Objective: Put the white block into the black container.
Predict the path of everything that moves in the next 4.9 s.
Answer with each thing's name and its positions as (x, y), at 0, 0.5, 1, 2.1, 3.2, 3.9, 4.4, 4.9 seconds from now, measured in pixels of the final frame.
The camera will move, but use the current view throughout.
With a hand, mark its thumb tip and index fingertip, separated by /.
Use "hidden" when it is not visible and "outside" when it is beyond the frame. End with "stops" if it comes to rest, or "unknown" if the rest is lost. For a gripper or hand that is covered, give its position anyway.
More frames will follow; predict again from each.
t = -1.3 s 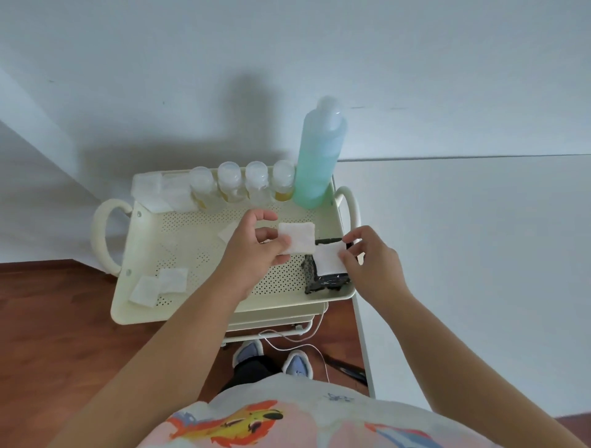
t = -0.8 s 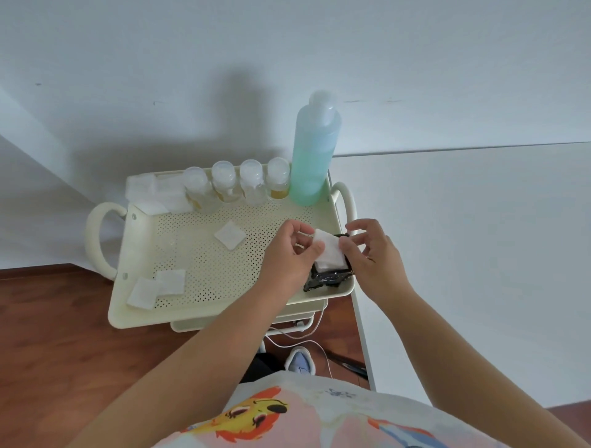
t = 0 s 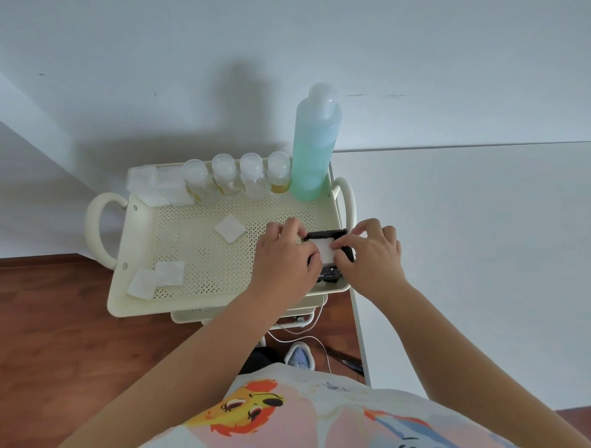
white square pad: (230, 228) (230, 228) (225, 227) (246, 229) (325, 249) (328, 259) hidden hidden
white square pad: (142, 284) (142, 284) hidden (201, 268) (274, 250) (320, 238) (329, 250) (326, 253)
left hand: (315, 252)/(310, 257) (323, 260)/(314, 262) (167, 281)/(169, 265) (201, 259)/(201, 248) (263, 246)/(270, 238) (308, 241)/(314, 227) (323, 280)/(316, 267) (280, 242)/(286, 234)
right hand: (339, 249)/(333, 245) (344, 246)/(325, 254) (240, 222)/(233, 215) (240, 233)/(246, 216) (328, 249)/(325, 235) (325, 232)/(331, 241) (334, 244)/(340, 232) (330, 240)/(330, 231)

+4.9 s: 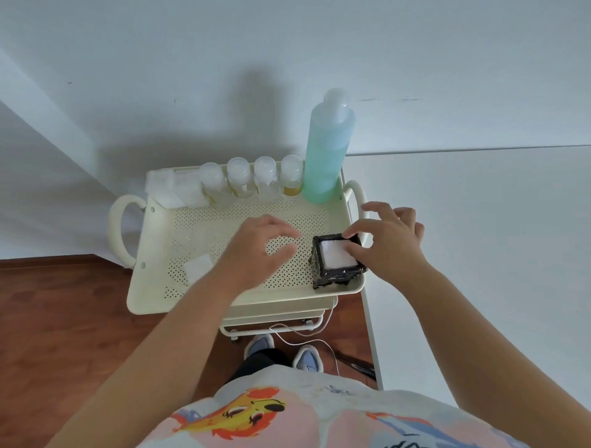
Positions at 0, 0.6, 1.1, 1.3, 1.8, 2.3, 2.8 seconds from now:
white square pad: (199, 269) (207, 268) (263, 242) (325, 240) (348, 254) (342, 256) (339, 255)
left hand: (295, 244)/(299, 236) (205, 272)/(198, 271) (272, 246)/(256, 230) (332, 238)/(320, 221) (344, 252)/(347, 233) (352, 274)/(335, 268) (271, 246)/(275, 244)
right hand: (343, 242)/(343, 233) (341, 276)/(335, 226) (344, 281)/(346, 218) (344, 281)/(347, 216) (347, 282)/(352, 210) (346, 279)/(348, 217) (344, 279)/(343, 227)

